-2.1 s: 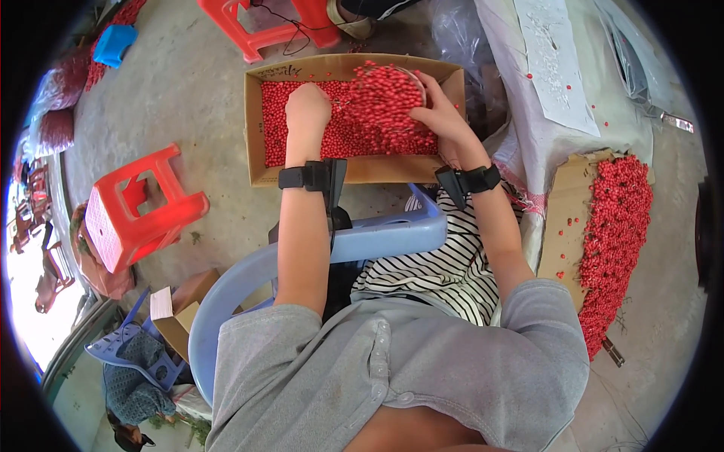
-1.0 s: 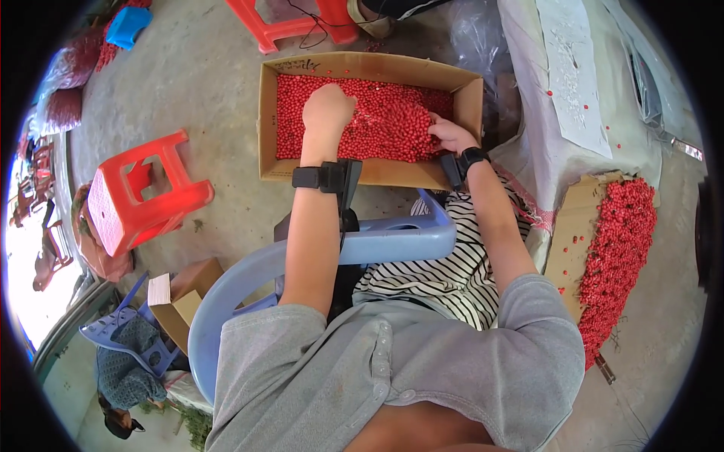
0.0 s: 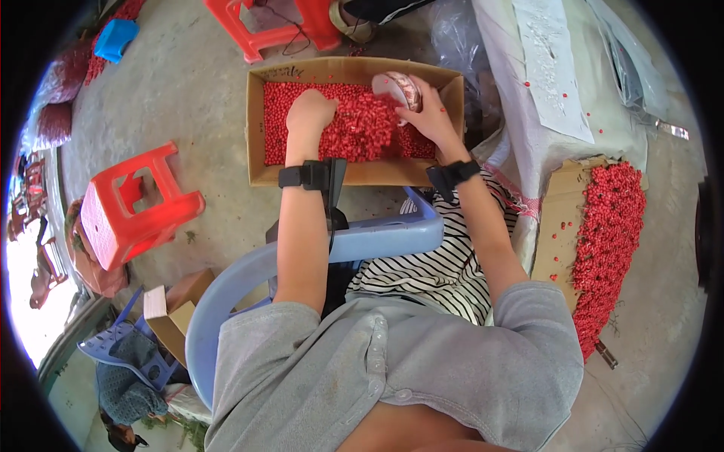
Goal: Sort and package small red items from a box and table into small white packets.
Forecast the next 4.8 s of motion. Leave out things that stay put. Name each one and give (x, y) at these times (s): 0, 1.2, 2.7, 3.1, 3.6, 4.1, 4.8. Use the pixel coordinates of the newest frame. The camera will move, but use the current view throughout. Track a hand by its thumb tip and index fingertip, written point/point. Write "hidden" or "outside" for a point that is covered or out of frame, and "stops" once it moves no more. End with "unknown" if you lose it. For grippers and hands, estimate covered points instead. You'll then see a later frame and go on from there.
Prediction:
artificial berry sprig: (356, 115) (581, 300) hidden hidden hidden hidden hidden
artificial berry sprig: hidden hidden hidden hidden (515, 50) (515, 47) (539, 42)
left hand: (333, 104)/(321, 110) (575, 296)/(576, 291) (537, 33)/(536, 31) unknown
right hand: (399, 114)/(410, 80) (538, 350)/(543, 351) (547, 278)/(552, 273) (545, 276)/(550, 272) (545, 274)/(550, 270) (542, 272)/(549, 269) (539, 271)/(549, 265)

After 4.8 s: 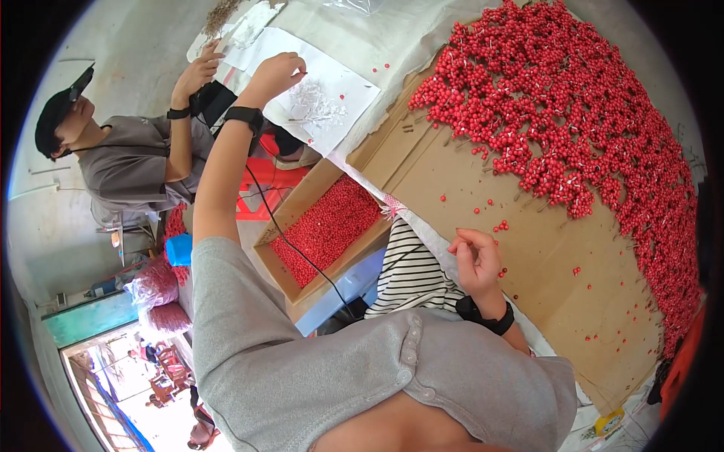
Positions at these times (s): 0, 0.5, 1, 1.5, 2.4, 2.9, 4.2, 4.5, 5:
artificial berry sprig: (305, 90) (263, 65) (229, 79) (254, 87) (317, 110) (325, 110) (259, 215) (268, 218) (296, 234)
left hand: (300, 73)/(298, 70) (250, 56)/(249, 56) (230, 53)/(228, 55) (191, 93)/(188, 96) (285, 114)/(287, 107) (290, 115)/(290, 112) (270, 229)/(270, 230) (273, 233)/(273, 233) (292, 244)/(292, 246)
right hand: (462, 243)/(461, 230) (460, 242)/(459, 229) (462, 244)/(460, 235) (445, 243)/(438, 238) (440, 237)/(431, 232) (444, 229)/(434, 225) (375, 196)/(376, 194) (379, 210)/(381, 209) (352, 202)/(343, 192)

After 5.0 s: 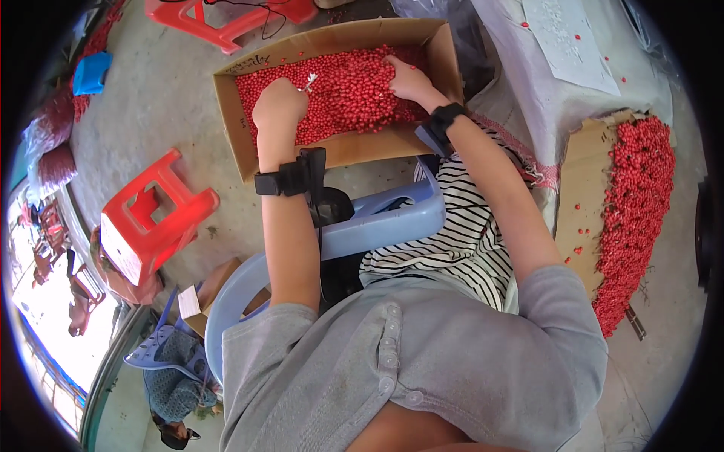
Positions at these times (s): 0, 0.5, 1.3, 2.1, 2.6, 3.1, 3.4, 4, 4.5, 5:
small white patterned bowl: (371, 81) (338, 49) hidden (385, 69) (382, 62) (375, 84) (393, 73) (390, 62) (385, 82) (359, 64)
artificial berry sprig: (310, 81) (325, 95) (340, 82) (336, 97) (340, 100) (331, 88) (327, 90) (336, 88) (327, 79) (339, 97)
left hand: (297, 92)/(291, 94) (313, 94)/(304, 96) (316, 105)/(309, 105) (313, 111)/(307, 111) (310, 104)/(299, 108) (302, 96)/(300, 100) (299, 97)/(299, 105) (310, 93)/(309, 101) (302, 91)/(297, 96) (310, 95)/(303, 95)
right hand: (395, 81)/(386, 62) (378, 60)/(362, 36) (388, 95)/(389, 89) (387, 80)/(393, 44) (377, 76)/(391, 52) (390, 84)/(388, 76) (406, 78)/(409, 51) (391, 77)/(406, 52) (405, 81)/(400, 64) (379, 90)/(371, 43)

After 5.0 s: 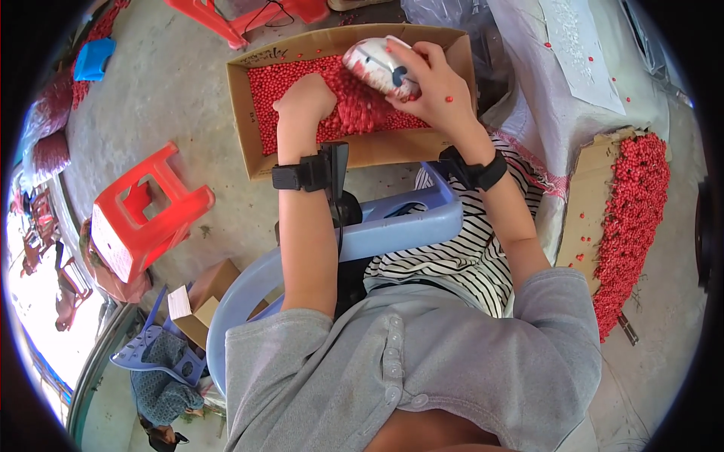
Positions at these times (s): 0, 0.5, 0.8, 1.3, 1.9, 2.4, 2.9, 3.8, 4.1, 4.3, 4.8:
small white patterned bowl: (381, 68) (406, 90) (396, 99) (385, 69) (393, 96) hidden hidden hidden hidden hidden hidden
artificial berry sprig: (353, 99) (352, 85) (346, 85) (352, 84) (358, 84) (328, 65) (566, 42) (601, 283) (603, 284) (604, 284) hidden
left hand: (324, 96)/(315, 95) (329, 90)/(321, 97) (314, 85)/(310, 96) (317, 91)/(316, 97) (325, 83)/(319, 89) (299, 70)/(296, 74) (479, 24)/(474, 28) (594, 273)/(596, 268) (595, 273)/(598, 265) (610, 263)/(607, 252) outside
right hand: (398, 95)/(396, 48) (400, 98)/(405, 83) (415, 92)/(409, 83) (397, 96)/(407, 46) (384, 94)/(392, 92) (369, 80)/(381, 71) (414, 74)/(420, 78) (556, 322)/(556, 320) (551, 323)/(552, 321) (548, 318)/(548, 315) (546, 297)/(546, 292)

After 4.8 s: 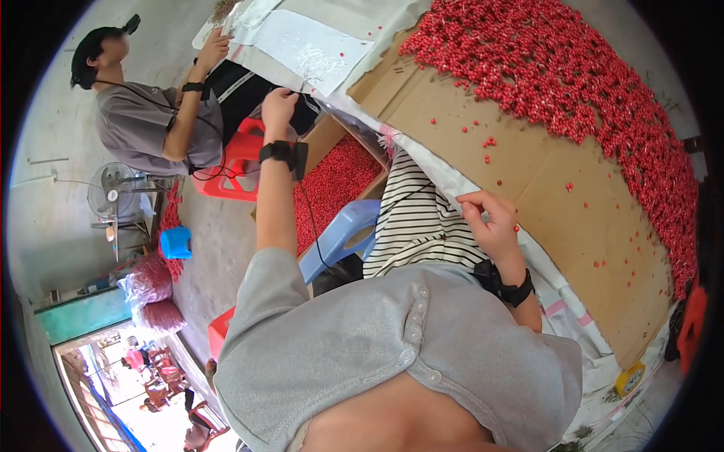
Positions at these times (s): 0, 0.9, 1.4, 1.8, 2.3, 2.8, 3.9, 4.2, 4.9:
small white patterned bowl: hidden hidden hidden hidden (336, 181) (292, 167) (335, 176) (301, 164) (361, 167)
artificial berry sprig: hidden (270, 141) (278, 155) (278, 163) (277, 171) (287, 188) (289, 190) (298, 193) (301, 193)
left hand: (295, 95)/(287, 92) (276, 152)/(280, 154) (284, 169)/(290, 168) (283, 174)/(289, 173) (283, 184)/(287, 184) (291, 199)/(292, 207) (284, 204)/(282, 206) (288, 205)/(288, 207) (290, 198)/(289, 200)
right hand: (468, 203)/(464, 200) (354, 170)/(354, 166) (374, 160)/(376, 159) (372, 173)/(375, 171) (339, 167)/(341, 167) (302, 177)/(293, 153) (346, 171)/(341, 164) (312, 168)/(296, 151) (364, 175)/(362, 159)

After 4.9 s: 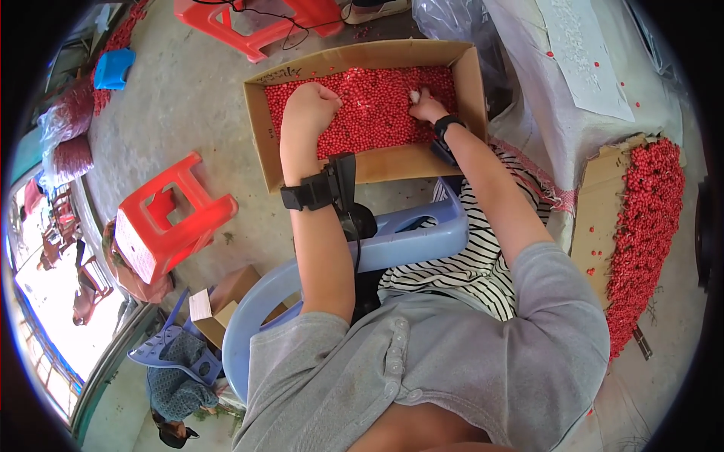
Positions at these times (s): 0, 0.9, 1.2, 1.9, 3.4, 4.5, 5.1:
small white patterned bowl: (415, 97) (381, 88) (420, 82) (412, 89) hidden hidden hidden
artificial berry sprig: (359, 105) (354, 105) (352, 105) (356, 97) (339, 82) (610, 303) (606, 299)
left hand: (336, 102)/(332, 104) (324, 96)/(321, 104) (329, 98)/(325, 105) (332, 104)/(326, 111) (319, 86)/(322, 93) (616, 294)/(618, 290) (616, 289)/(619, 284)
right hand: (414, 109)/(421, 90) (405, 112)/(394, 70) (423, 96)/(430, 74) (433, 95)/(423, 74) (395, 91)/(402, 89) (546, 340)/(554, 338) (550, 340)/(553, 337)

